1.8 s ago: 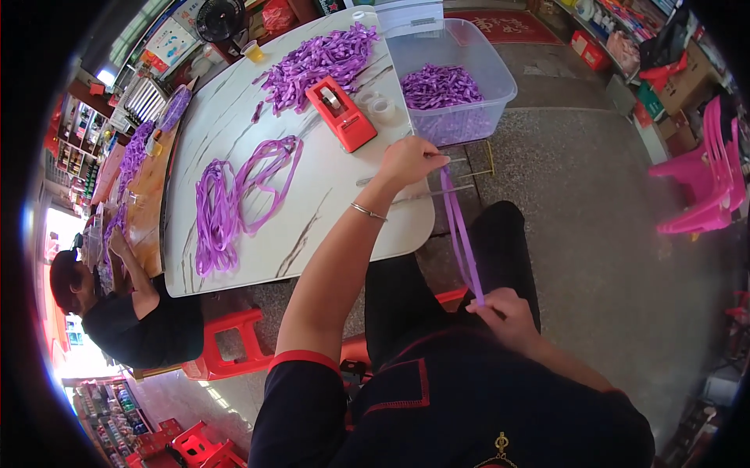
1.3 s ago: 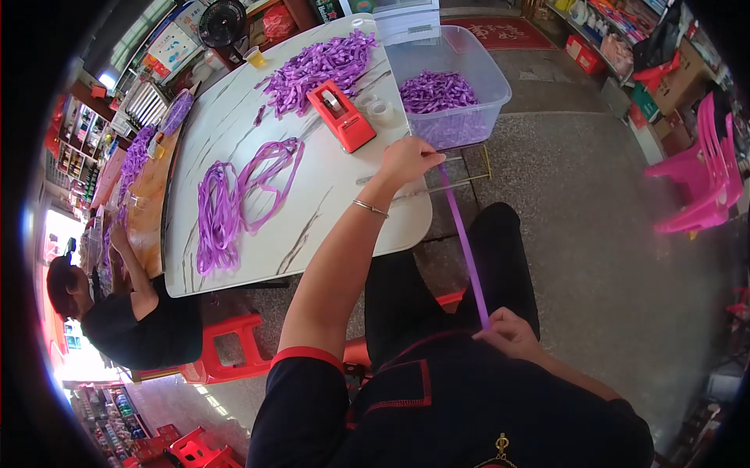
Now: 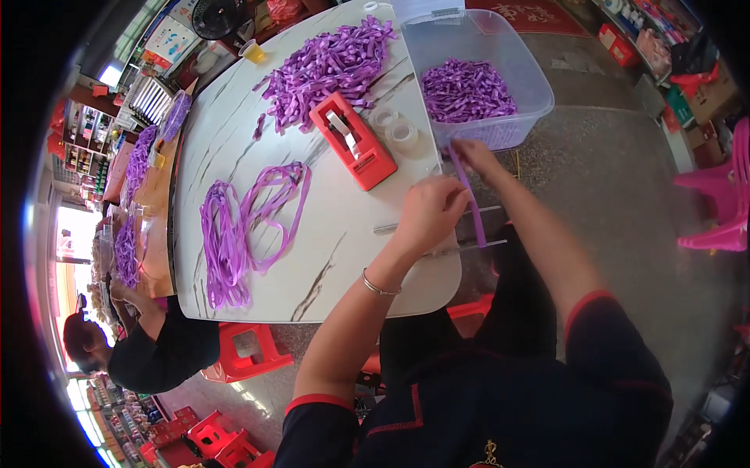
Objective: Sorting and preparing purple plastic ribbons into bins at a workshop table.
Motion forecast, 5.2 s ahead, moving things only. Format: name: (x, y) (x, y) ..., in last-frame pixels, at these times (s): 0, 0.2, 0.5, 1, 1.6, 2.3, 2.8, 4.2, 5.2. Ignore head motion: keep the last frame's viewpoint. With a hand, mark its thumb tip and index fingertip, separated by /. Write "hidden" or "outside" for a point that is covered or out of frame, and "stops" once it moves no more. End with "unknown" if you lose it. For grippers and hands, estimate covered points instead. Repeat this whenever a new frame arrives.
purple ribbon: (471, 201) (472, 228) (482, 264) (476, 206) (476, 226) stops
left hand: (465, 196)/(459, 196) (466, 208)/(460, 207) (470, 207)/(459, 203) (458, 192)/(451, 193) (472, 210)/(464, 205) stops
right hand: (450, 142)/(444, 152) (467, 229)/(458, 231) (495, 324)/(485, 323) (479, 163)/(460, 163) (480, 239)/(476, 238) (483, 235)/(480, 237) (481, 239)/(477, 239) (475, 245)/(475, 243) (479, 239)/(477, 239)

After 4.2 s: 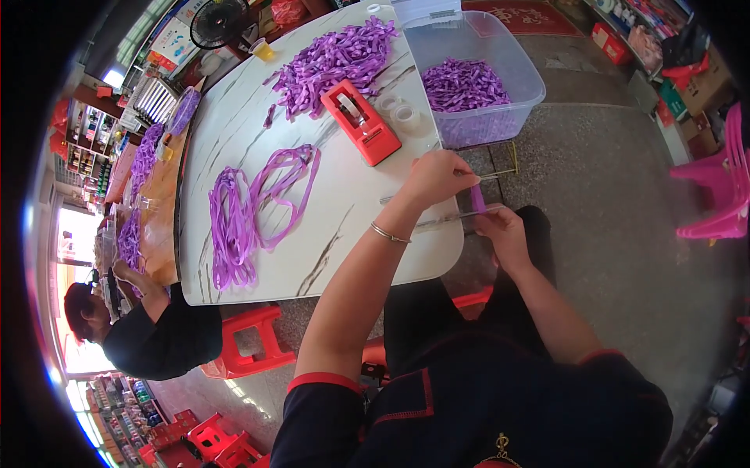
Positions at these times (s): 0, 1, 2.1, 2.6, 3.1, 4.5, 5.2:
left hand: (473, 183)/(468, 180) (472, 181)/(466, 177) (474, 181)/(467, 178) (473, 180)/(468, 177) (474, 180)/(468, 176) (474, 228)/(481, 225) (471, 239)/(481, 221)
right hand: (477, 219)/(476, 216) (480, 213)/(479, 213) (480, 200)/(471, 192) (479, 218)/(473, 222) (480, 218)/(482, 221) (480, 218)/(478, 222) (428, 128)/(426, 137)

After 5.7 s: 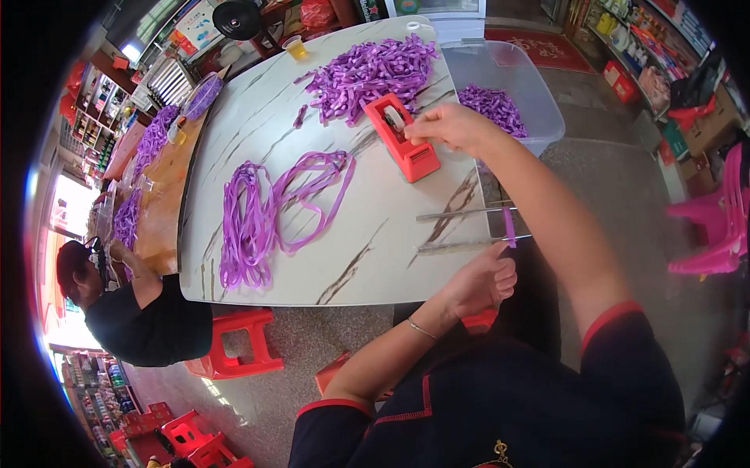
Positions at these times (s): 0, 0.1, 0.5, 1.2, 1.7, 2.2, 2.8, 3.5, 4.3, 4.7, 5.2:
purple ribbon: (510, 227) (505, 228) (513, 245) (511, 236) (511, 230) stops
piece of clear tape: (401, 128) (410, 155) (428, 163) (506, 220) (506, 223) (500, 226) hidden hidden hidden hidden hidden
right hand: (407, 136)/(412, 143) (419, 165)/(422, 170) (436, 167)/(443, 165) (508, 222)/(515, 219) (513, 221)/(530, 208) (497, 223)/(484, 220) (506, 220)/(502, 223) (502, 226)/(493, 232) (520, 216)/(519, 221) (509, 222)/(506, 224) (506, 213)/(488, 214)

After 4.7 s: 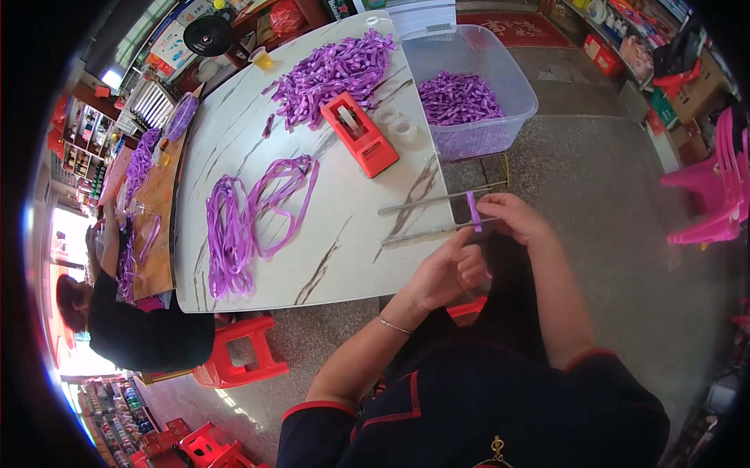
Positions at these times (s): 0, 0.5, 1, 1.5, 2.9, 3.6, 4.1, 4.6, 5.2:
purple ribbon: (473, 212) (476, 212) (488, 219) (542, 227) hidden (289, 144) stops
purple ribbon: hidden hidden hidden hidden hidden (289, 192) (281, 189) (237, 170) (230, 175)
left hand: (469, 252)/(481, 230) (471, 249)/(485, 228) (475, 245)/(478, 238) (501, 245)/(505, 213) (290, 71)/(290, 73) (294, 164)/(288, 168) (272, 150)/(274, 161) (197, 97)/(202, 102) (195, 94)/(210, 97)
right hand: (480, 205)/(478, 207) (478, 196)/(460, 199) (481, 189)/(478, 202) (534, 221)/(518, 205) (416, 268)/(407, 260) (411, 271)/(403, 262) (406, 276)/(399, 267) (413, 267)/(405, 263) (315, 209)/(297, 185)

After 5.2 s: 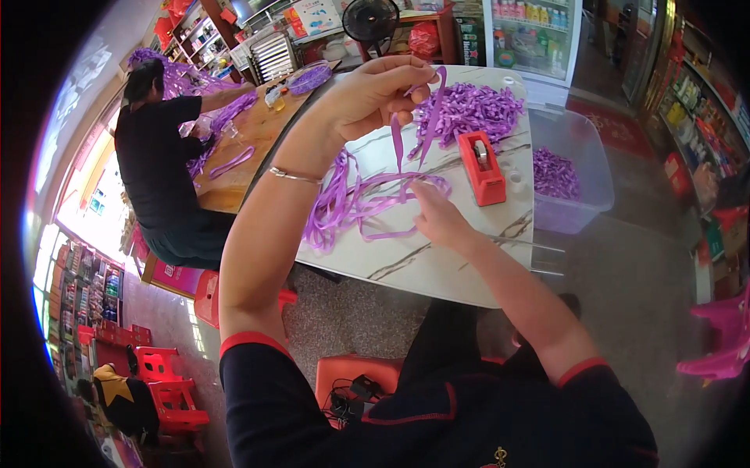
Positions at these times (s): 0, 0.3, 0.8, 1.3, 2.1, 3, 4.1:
purple ribbon: (417, 140) (355, 139) (344, 247) (512, 262) (583, 288) (595, 277) (555, 293)
left hand: (426, 70)/(432, 79) (256, 41)/(270, 50) (345, 169)/(362, 152) (501, 220)/(511, 239) (600, 264)/(596, 280) (605, 266)/(605, 268) (518, 248)/(517, 268)
right hand: (422, 209)/(418, 183) (412, 199)/(415, 200) (416, 160)/(410, 151) (536, 250)/(530, 241) (619, 267)/(617, 275) (587, 292)/(574, 286) (585, 330)/(588, 324)

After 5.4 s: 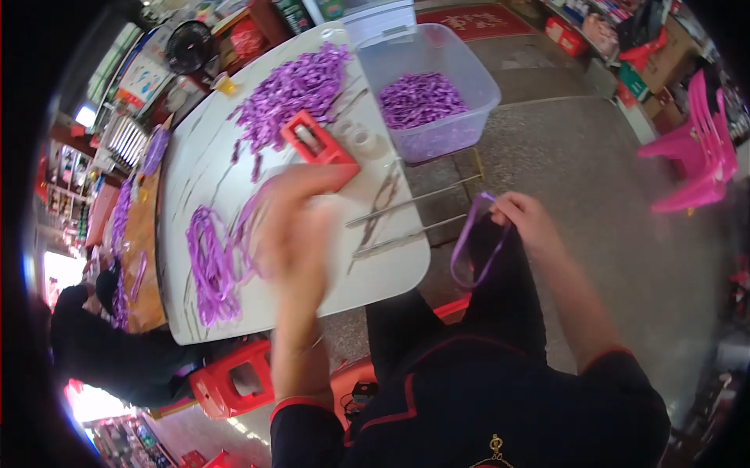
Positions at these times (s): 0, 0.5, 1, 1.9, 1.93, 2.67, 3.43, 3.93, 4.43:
purple ribbon: (478, 240) (427, 201) (442, 213) (441, 229) (444, 235) (455, 278) (469, 249) (409, 158) (435, 219)
right hand: (498, 203)/(494, 212) (442, 205)/(438, 211) (440, 208)/(434, 214) (459, 263)/(453, 264) (462, 273)/(455, 274) (480, 366)/(475, 359) (509, 320)/(497, 310) (382, 83)/(371, 101) (435, 218)/(430, 224)

